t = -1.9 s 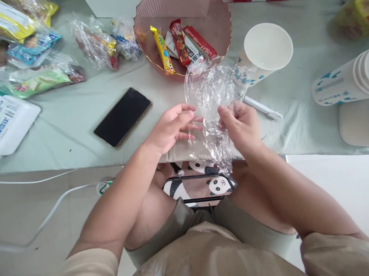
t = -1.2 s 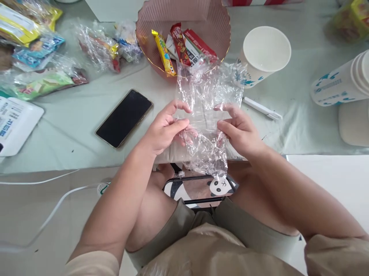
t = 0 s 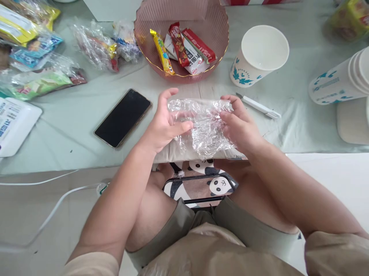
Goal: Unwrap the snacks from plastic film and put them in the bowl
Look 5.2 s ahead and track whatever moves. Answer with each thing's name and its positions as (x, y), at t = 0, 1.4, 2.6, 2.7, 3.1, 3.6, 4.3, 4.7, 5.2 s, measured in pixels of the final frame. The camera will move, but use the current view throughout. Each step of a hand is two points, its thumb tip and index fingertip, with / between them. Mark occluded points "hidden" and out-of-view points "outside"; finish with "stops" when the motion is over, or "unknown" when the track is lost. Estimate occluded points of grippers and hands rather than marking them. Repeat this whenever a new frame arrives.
crumpled clear plastic film: (202, 125) (201, 119) (206, 136) (204, 140) (203, 128) (207, 133) (196, 140) (189, 147) (200, 125)
left hand: (195, 121)/(178, 93) (197, 128)/(199, 111) (198, 133)/(197, 105) (198, 132)/(196, 107) (193, 125)/(186, 109) (202, 129)/(196, 121) (193, 116)/(187, 119) (192, 117)/(185, 120) (192, 123)/(186, 108)
right hand: (214, 116)/(219, 102) (208, 122)/(217, 101) (210, 126)/(209, 134) (212, 123)/(205, 128) (206, 122)/(210, 123) (209, 120)/(215, 128) (208, 130)/(209, 134) (207, 133)/(207, 139) (217, 117)/(214, 106)

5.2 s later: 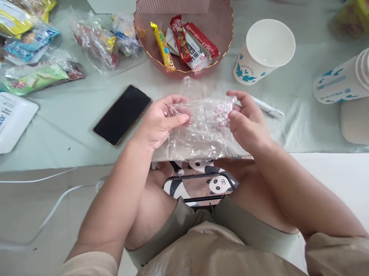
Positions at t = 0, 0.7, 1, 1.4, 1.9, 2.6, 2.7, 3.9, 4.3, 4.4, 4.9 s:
crumpled clear plastic film: (202, 123) (198, 130) (197, 125) (205, 125) (206, 118) (203, 115) (204, 116) hidden hidden hidden hidden
left hand: (193, 120)/(188, 105) (185, 110)/(185, 121) (187, 124)/(188, 105) (209, 135)/(212, 114) (205, 127)/(205, 113) (207, 125)/(199, 127) (208, 115)/(192, 129) (191, 111)/(188, 125) (118, 79)/(142, 107) (120, 82)/(141, 111) (89, 78)/(111, 115)
right hand: (220, 114)/(217, 104) (219, 114)/(219, 125) (207, 133)/(211, 122) (208, 129)/(204, 129) (206, 118)/(214, 116) (208, 106)/(210, 116) (206, 111)/(206, 114) unknown

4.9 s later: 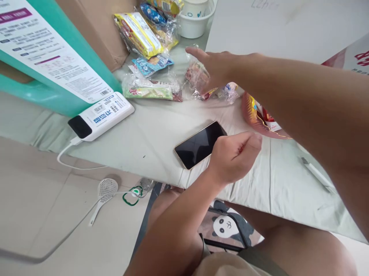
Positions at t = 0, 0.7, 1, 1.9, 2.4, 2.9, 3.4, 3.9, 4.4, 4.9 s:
clear plastic film sheet: (199, 77) (209, 56) (292, 139) (291, 179) (288, 174) (281, 171) (285, 168) (279, 169) (276, 163) (276, 162)
red and yellow snack bars: (199, 78) (205, 58) (278, 145) (282, 180) (281, 175) (276, 170) (279, 167) (274, 168) (269, 161) (270, 159)
left hand: (267, 135)/(244, 156) (253, 124)/(245, 145) (288, 153)/(266, 122) (280, 183)/(300, 157) (286, 177)/(289, 160) (278, 170)/(284, 165) (289, 163)/(288, 156) (280, 174)/(290, 162) (272, 166)/(282, 161) (278, 165)/(281, 164)
right hand: (204, 100)/(190, 50) (214, 70)/(199, 32) (265, 157)/(302, 113) (290, 179)/(285, 165) (298, 180)/(315, 154) (288, 171)/(287, 168) (294, 170)/(292, 164) (292, 172)/(287, 166) (319, 178)/(317, 173) (311, 183)/(305, 189)

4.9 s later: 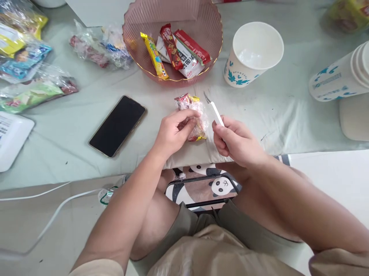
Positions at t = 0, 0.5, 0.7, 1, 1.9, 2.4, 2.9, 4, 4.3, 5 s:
clear plastic film sheet: (193, 117) (191, 118) (190, 117) (183, 112) (201, 129) (207, 133) (196, 104) (196, 142) (193, 143) (200, 144)
red and yellow snack bars: (191, 117) (190, 118) (190, 117) (181, 110) (199, 130) (200, 135) (189, 108) (201, 120) (197, 126) (199, 126)
white utility knife: (217, 117) (207, 128) (207, 132) (204, 137) (255, 111) (258, 114) stops
left hand: (195, 120)/(200, 117) (192, 119)/(195, 113) (191, 117)/(194, 111) (184, 108)/(183, 104) (206, 134)/(192, 95) (198, 118)/(203, 103) (196, 115)/(179, 91) (204, 127)/(198, 124) (191, 119)/(190, 120) (201, 134)/(201, 118)
right hand: (210, 126)/(215, 134) (201, 130)/(204, 141) (201, 132)/(204, 145) (199, 139)/(203, 152) (251, 115)/(255, 104) (223, 108)/(229, 117) (209, 130)/(208, 115) (201, 130)/(216, 106) (207, 128)/(215, 106) (203, 138)/(202, 135)

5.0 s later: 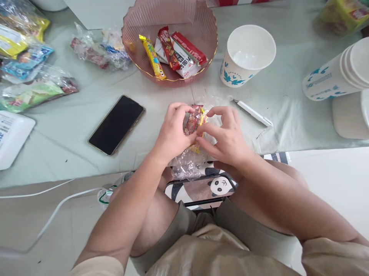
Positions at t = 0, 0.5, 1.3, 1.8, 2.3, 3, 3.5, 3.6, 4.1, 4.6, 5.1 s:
clear plastic film sheet: (196, 142) (198, 140) (188, 143) (192, 131) (190, 138) (190, 146) (196, 152) (192, 148) (190, 143) (188, 136) (192, 141)
red and yellow snack bars: (195, 125) (198, 126) (210, 122) (263, 95) (220, 78) (161, 54) stops
left hand: (197, 133)/(197, 117) (203, 137)/(197, 130) (185, 112)/(180, 116) (151, 109)/(152, 116) (161, 114)/(159, 119) (153, 112)/(153, 123) (188, 133)/(185, 132) (182, 122)/(176, 127) (172, 125)/(158, 121) (162, 104)/(153, 103) (175, 113)/(173, 111)
right hand: (199, 136)/(198, 134) (220, 138)/(212, 137) (197, 131)/(208, 102) (246, 100)/(271, 63) unknown

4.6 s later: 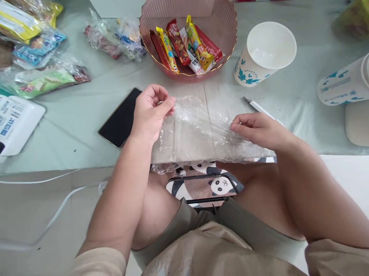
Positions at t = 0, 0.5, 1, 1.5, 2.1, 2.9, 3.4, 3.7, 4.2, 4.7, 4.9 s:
clear plastic film sheet: (199, 132) (202, 137) (201, 141) (203, 136) (216, 115) (208, 114) (218, 110) (207, 110) (209, 111) (203, 109) (200, 107)
left hand: (176, 98)/(167, 96) (188, 108)/(186, 106) (194, 119)/(189, 111) (185, 90)/(183, 104) (163, 76)/(168, 91) (156, 75)/(154, 91) (172, 114)/(160, 99) (166, 108)/(162, 98) (166, 110)/(162, 100) (158, 104)/(156, 95) (159, 102)/(153, 92)
right hand: (226, 128)/(235, 134) (226, 131)/(232, 138) (225, 133)/(230, 139) (230, 121)/(229, 123) (266, 73)/(266, 84) (256, 97)/(267, 83) (268, 93)/(279, 74) (246, 116)/(254, 89) (251, 113)/(255, 89) (245, 111)/(248, 91) (244, 114)/(251, 88)

